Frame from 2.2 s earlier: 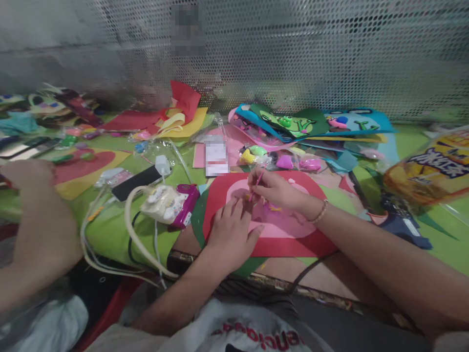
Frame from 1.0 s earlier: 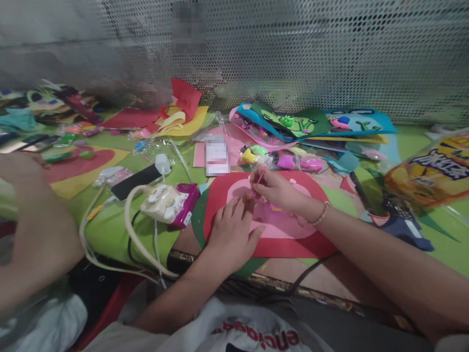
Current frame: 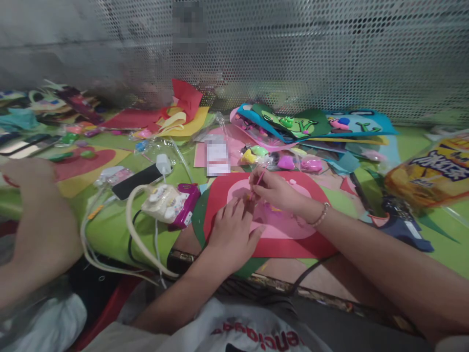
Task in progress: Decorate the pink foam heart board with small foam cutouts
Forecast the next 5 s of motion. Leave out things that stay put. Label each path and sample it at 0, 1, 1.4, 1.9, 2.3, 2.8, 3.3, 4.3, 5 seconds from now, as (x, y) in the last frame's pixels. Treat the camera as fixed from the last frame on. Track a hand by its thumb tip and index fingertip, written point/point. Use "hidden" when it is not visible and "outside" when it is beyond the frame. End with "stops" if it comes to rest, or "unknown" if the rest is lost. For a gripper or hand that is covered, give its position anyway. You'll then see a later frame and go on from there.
right hand: (254, 191)/(252, 184) (249, 183)/(250, 183) (248, 188)/(247, 191) stops

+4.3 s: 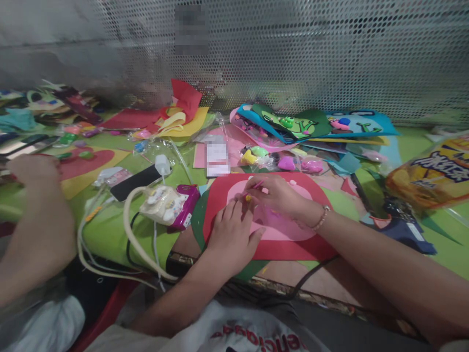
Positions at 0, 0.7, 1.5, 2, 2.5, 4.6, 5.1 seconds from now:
thin pink craft stick: (256, 187) (257, 185) (258, 182) (257, 193) (256, 188) hidden (308, 188)
left hand: (259, 228)/(253, 204) (260, 229)/(253, 206) (260, 228)/(253, 204) (261, 228)/(252, 203) (260, 228)/(253, 203) (251, 221)/(246, 201) (254, 226)/(246, 202)

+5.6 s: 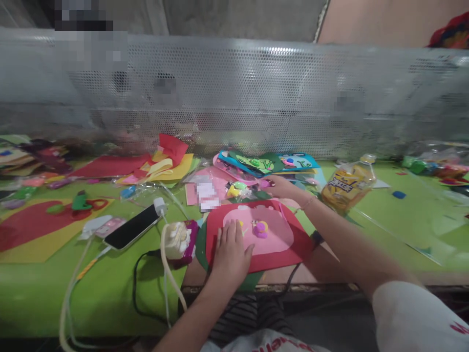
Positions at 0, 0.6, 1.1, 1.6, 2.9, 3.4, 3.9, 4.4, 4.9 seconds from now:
bag of pale yellow clay: (240, 186) (255, 184) (268, 183) hidden hidden hidden hidden (251, 189) (254, 195)
bag of magenta clay: (265, 184) (263, 185) (243, 190) (265, 191) (257, 201) (257, 201) (257, 201) hidden hidden
left hand: (248, 244)/(240, 223) (269, 189)/(265, 188) (243, 194)/(237, 192) (256, 193)/(250, 183) (251, 206)/(257, 205) (249, 206)/(257, 204) (249, 201)/(255, 199) (260, 197)/(255, 184) (260, 196)/(255, 204)
right hand: (264, 192)/(262, 187) (264, 195)/(260, 182) (272, 195)/(274, 195) (266, 192)/(266, 194) (269, 186)/(266, 186) (268, 187)/(265, 186) unknown

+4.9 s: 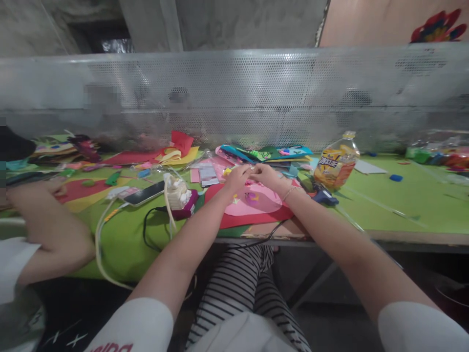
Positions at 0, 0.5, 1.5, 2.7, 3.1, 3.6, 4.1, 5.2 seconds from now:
left hand: (251, 169)/(248, 177) (254, 169)/(252, 174) (259, 178)/(254, 168) (258, 179)/(249, 176) stops

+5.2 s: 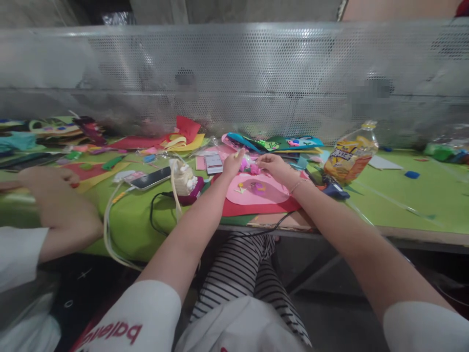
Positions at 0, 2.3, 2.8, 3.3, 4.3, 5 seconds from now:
bag of pale yellow clay: hidden (238, 156) (238, 155) (240, 156) (245, 160) (250, 166)
right hand: (254, 164)/(258, 164) (248, 186)/(245, 189) (248, 183)/(244, 185) (258, 187)/(251, 183) (261, 163)/(255, 159) (258, 160)/(258, 163)

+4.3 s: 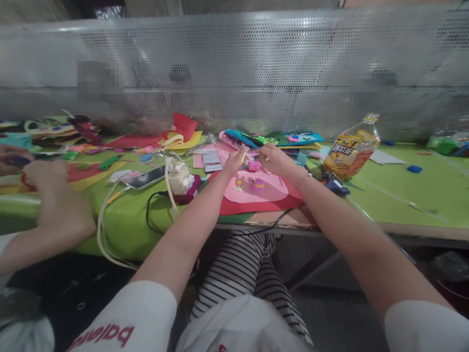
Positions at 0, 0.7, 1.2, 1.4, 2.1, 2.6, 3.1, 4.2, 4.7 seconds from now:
bag of pale yellow clay: (243, 157) (248, 163) (247, 164) (248, 165) (247, 167) (247, 168) (249, 168) (249, 169) (269, 143)
left hand: (243, 144)/(248, 160) (252, 148)/(252, 158) (251, 152)/(248, 158) (251, 151)/(249, 158) (251, 153)/(249, 159) (251, 154)/(248, 160) (254, 153)/(250, 161) (256, 153)/(252, 163) (244, 149)/(246, 156)
right hand: (259, 160)/(253, 156) (256, 157)/(256, 160) (256, 158)/(256, 163) (255, 158)/(257, 163) (254, 160)/(259, 165) (255, 161)/(260, 166) (255, 160)/(260, 166) (256, 161)/(259, 167) (278, 142)/(280, 150)

